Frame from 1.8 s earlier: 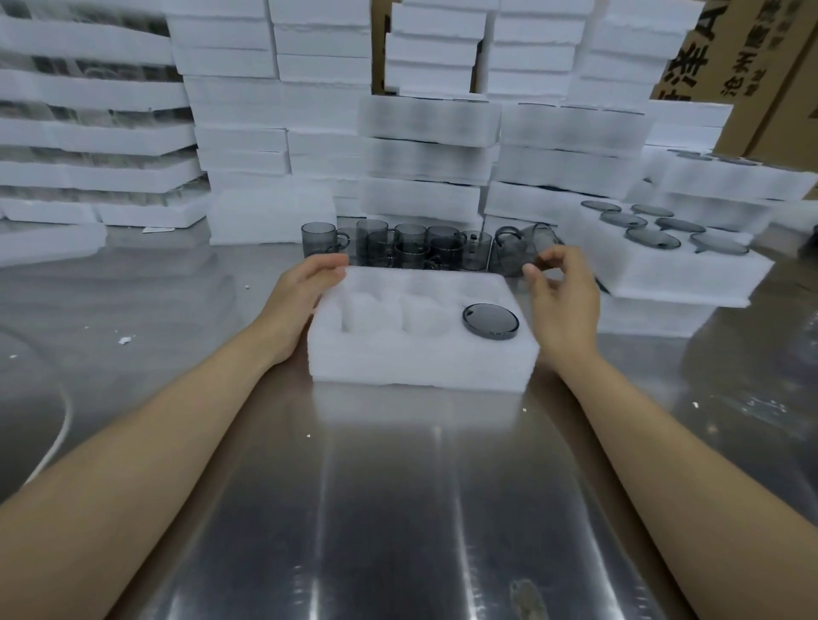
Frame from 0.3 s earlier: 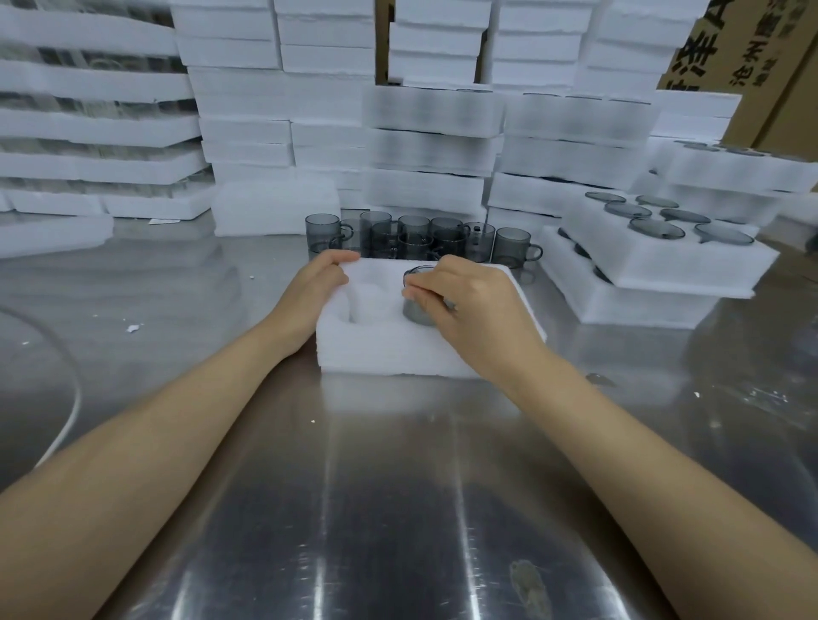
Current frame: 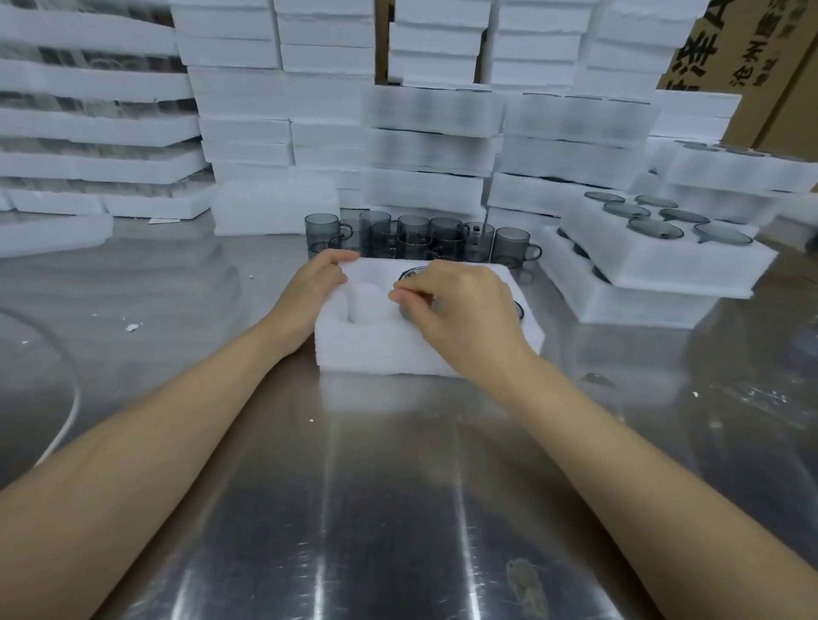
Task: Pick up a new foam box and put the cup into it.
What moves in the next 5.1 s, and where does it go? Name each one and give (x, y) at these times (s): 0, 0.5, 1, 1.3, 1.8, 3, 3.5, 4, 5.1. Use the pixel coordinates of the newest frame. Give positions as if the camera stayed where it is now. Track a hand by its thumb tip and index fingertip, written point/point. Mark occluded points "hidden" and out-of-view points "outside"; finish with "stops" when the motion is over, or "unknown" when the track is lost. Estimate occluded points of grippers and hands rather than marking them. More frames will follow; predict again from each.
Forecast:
smoky glass cup: (417, 291) (423, 301) (435, 310) stops
smoky glass cup: hidden hidden hidden hidden hidden (379, 278) (373, 290) (368, 293) (368, 308)
left hand: (344, 274)/(361, 259) (344, 276)/(364, 260) (313, 263)/(327, 241) (320, 266)/(315, 247) (336, 236)/(325, 242) (349, 233)/(365, 228) (357, 263)/(368, 254) (354, 266)/(366, 252) (363, 263)/(371, 253)
right hand: (398, 282)/(398, 292) (400, 311)/(399, 273) (445, 250)/(441, 242) (561, 275)/(535, 273) (552, 258)/(524, 267) (399, 294)/(390, 283) (379, 295)/(375, 276) (394, 306)/(385, 302) (359, 359)/(344, 287)

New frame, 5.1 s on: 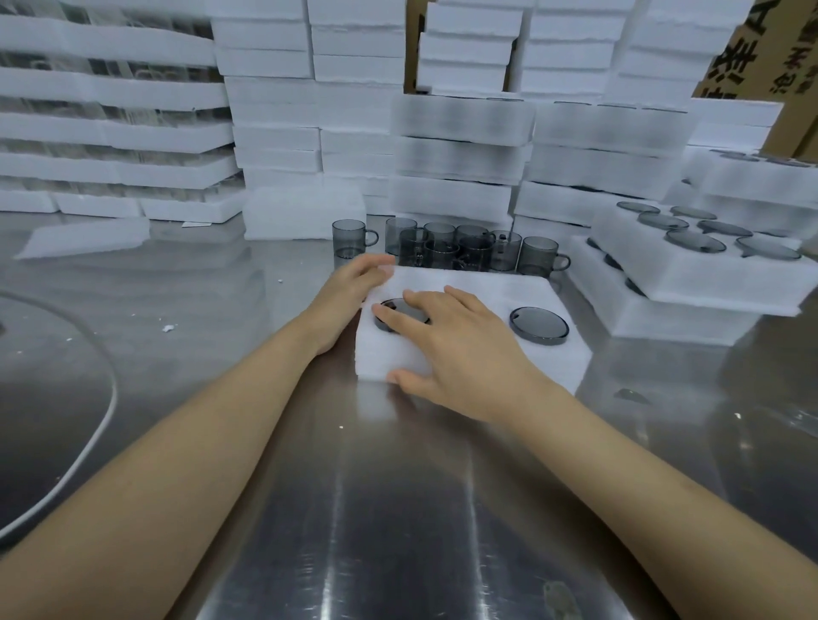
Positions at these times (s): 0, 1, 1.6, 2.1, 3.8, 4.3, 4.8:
smoky glass cup: (350, 238) (351, 235) (351, 234) (388, 243) (417, 284) (410, 285) (410, 285)
left hand: (393, 270)/(400, 260) (358, 244)/(351, 224) (343, 241)/(347, 240) (371, 250)/(378, 239) (405, 268)/(437, 277) (382, 260)/(403, 252) (386, 270)/(406, 260)
right hand: (388, 366)/(375, 295) (578, 277)/(572, 249) (531, 300)/(526, 268) (536, 307)/(535, 271) (549, 294)/(544, 277) (568, 267)/(550, 263) (541, 263)/(541, 240)

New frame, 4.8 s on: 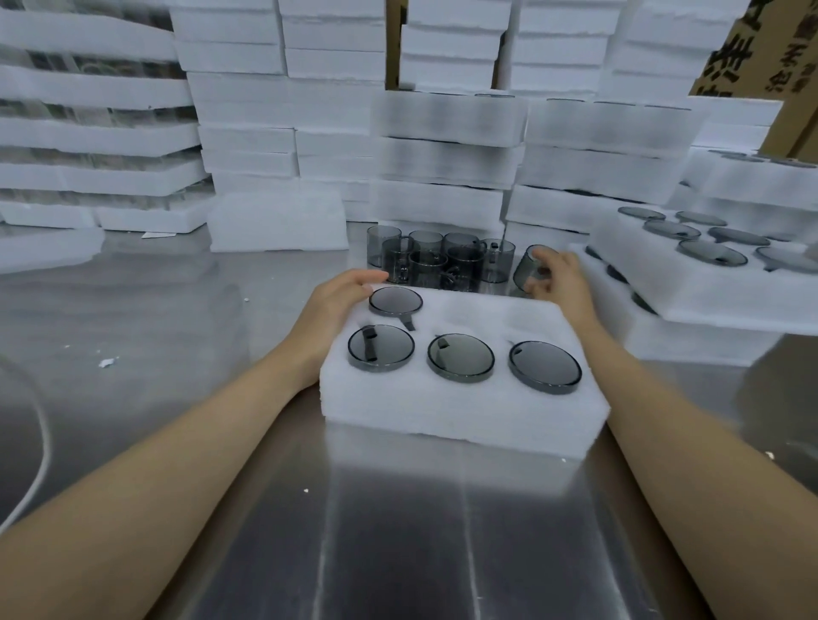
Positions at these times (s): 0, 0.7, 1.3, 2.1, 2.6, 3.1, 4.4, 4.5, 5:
smoky glass cup: (536, 270) (554, 236) (487, 261) (459, 288) (456, 297) (455, 308) stops
smoky glass cup: (497, 261) (497, 261) (497, 261) (497, 261) (497, 261) (497, 261) (497, 261) (496, 263) (520, 272)
left hand: (365, 288)/(388, 276) (348, 293)/(365, 271) (355, 292)/(373, 274) (356, 290)/(374, 274) (357, 290)/(376, 276) (358, 293)/(380, 284) (367, 288)/(385, 291) stops
right hand: (537, 275)/(537, 250) (556, 219)/(548, 236) (488, 256)/(504, 280) (467, 295)/(455, 261) (471, 304)/(454, 268) (453, 323)/(446, 309) (500, 255)/(498, 229) (497, 264)/(495, 241) (532, 278)/(527, 264)

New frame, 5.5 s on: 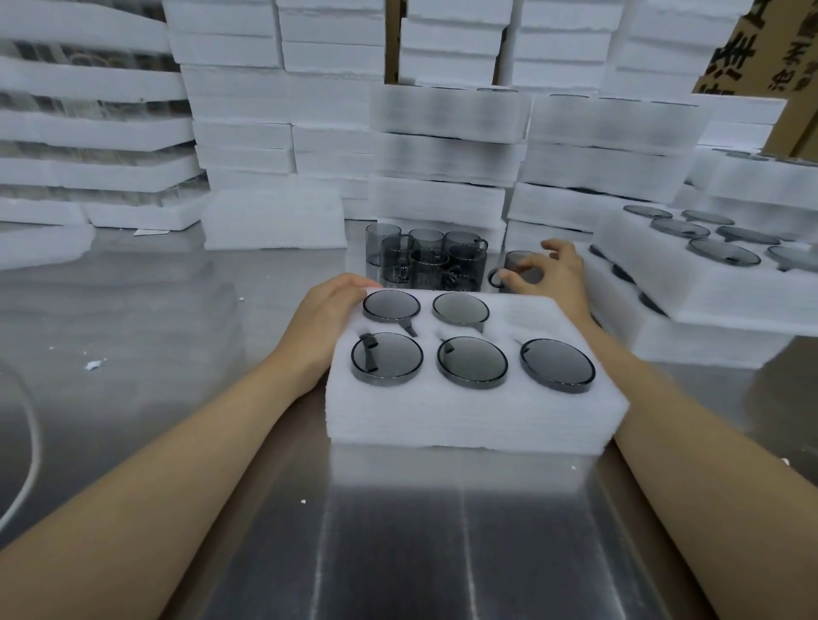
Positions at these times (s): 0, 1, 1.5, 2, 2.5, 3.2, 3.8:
white foam box: (472, 373) (472, 373) (472, 373) (472, 373) (472, 373) (467, 374) (567, 187)
smoky glass cup: (472, 362) (472, 362) (472, 362) (472, 362) (472, 362) (472, 362) (575, 135)
smoky glass cup: (386, 358) (386, 358) (386, 358) (386, 358) (386, 358) (386, 358) (485, 85)
smoky glass cup: (391, 306) (391, 306) (391, 306) (391, 306) (391, 306) (391, 306) (521, 86)
smoky glass cup: (460, 309) (460, 309) (460, 309) (460, 309) (460, 309) (460, 309) (604, 118)
smoky glass cup: (521, 271) (604, 255) (552, 295) (541, 297) (523, 312) (525, 310) (696, 159)
left hand: (364, 289)/(385, 293) (358, 288)/(384, 292) (360, 287)/(382, 293) (362, 287)/(382, 294) (361, 289)/(383, 294) (327, 300)/(321, 315) (360, 299)/(380, 326)
right hand: (506, 270)/(514, 271) (596, 264)/(588, 258) (530, 292)/(540, 265) (519, 309)/(519, 247) (518, 305)/(505, 281) (541, 304)/(538, 344) (708, 189)/(653, 176)

